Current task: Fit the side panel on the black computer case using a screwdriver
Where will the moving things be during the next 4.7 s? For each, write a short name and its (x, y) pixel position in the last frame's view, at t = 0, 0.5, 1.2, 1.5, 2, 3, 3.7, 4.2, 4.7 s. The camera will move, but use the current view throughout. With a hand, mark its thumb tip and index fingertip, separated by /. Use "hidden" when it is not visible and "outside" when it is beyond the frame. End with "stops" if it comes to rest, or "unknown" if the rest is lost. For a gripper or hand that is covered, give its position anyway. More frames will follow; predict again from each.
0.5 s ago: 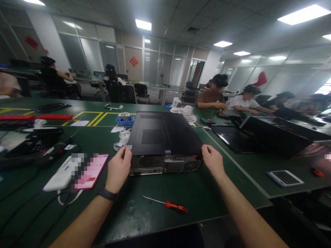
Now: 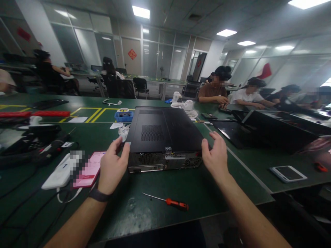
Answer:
left hand: (128, 144)/(124, 137) (130, 144)/(122, 134) (148, 153)/(145, 141) (148, 152)/(144, 142) (147, 155)/(144, 145) (144, 148)/(140, 137) (136, 140)/(127, 131) (134, 140)/(129, 133) (134, 140)/(131, 133)
right hand: (205, 141)/(209, 133) (175, 138)/(177, 130) (168, 152)/(176, 136) unknown

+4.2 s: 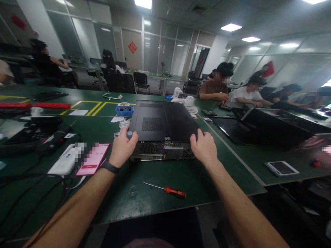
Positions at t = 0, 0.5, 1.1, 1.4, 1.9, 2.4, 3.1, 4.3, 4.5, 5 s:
left hand: (136, 132)/(131, 125) (136, 132)/(132, 126) (136, 132)/(132, 126) (136, 132)/(132, 126) (133, 132)/(129, 125) (131, 132)/(128, 124) (129, 132)/(126, 124) (136, 156)/(127, 143) (144, 170)/(143, 164) (152, 189)/(152, 189)
right hand: (194, 134)/(199, 129) (194, 135)/(199, 129) (195, 135)/(199, 130) (194, 135)/(199, 130) (194, 136)/(199, 130) (194, 136)/(197, 130) (194, 136)/(197, 130) (173, 184)/(174, 174) (169, 194)/(168, 184) (171, 186)/(170, 185)

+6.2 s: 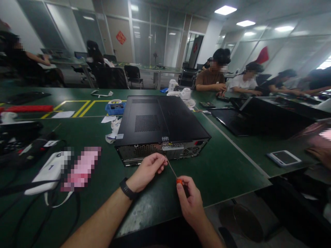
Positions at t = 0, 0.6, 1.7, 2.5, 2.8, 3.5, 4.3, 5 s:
orange-handled screwdriver: (178, 180) (175, 181) (173, 179) (168, 176) (167, 176) (166, 178) stops
small dark screw: (165, 156) (162, 157) (163, 153) (161, 145) stops
left hand: (167, 156)/(167, 162) (161, 153)/(164, 156) (162, 153)/(165, 152) (157, 150)/(162, 145) (156, 149)/(163, 145) (165, 161)/(171, 163) (168, 168)/(166, 174) (167, 169)/(171, 176)
right hand: (179, 184)/(176, 181) (176, 183)/(173, 185) (173, 181)/(171, 183) (167, 178)/(167, 182) (165, 177)/(166, 182) (168, 173)/(162, 183) (166, 179)/(158, 195) (166, 179)/(158, 197)

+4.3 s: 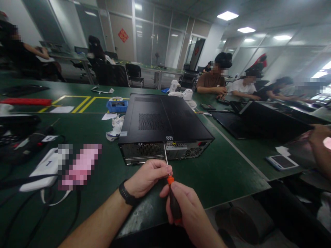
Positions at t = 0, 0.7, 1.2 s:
right hand: (170, 180)/(161, 195) (171, 179)/(161, 197) (191, 151)/(189, 165)

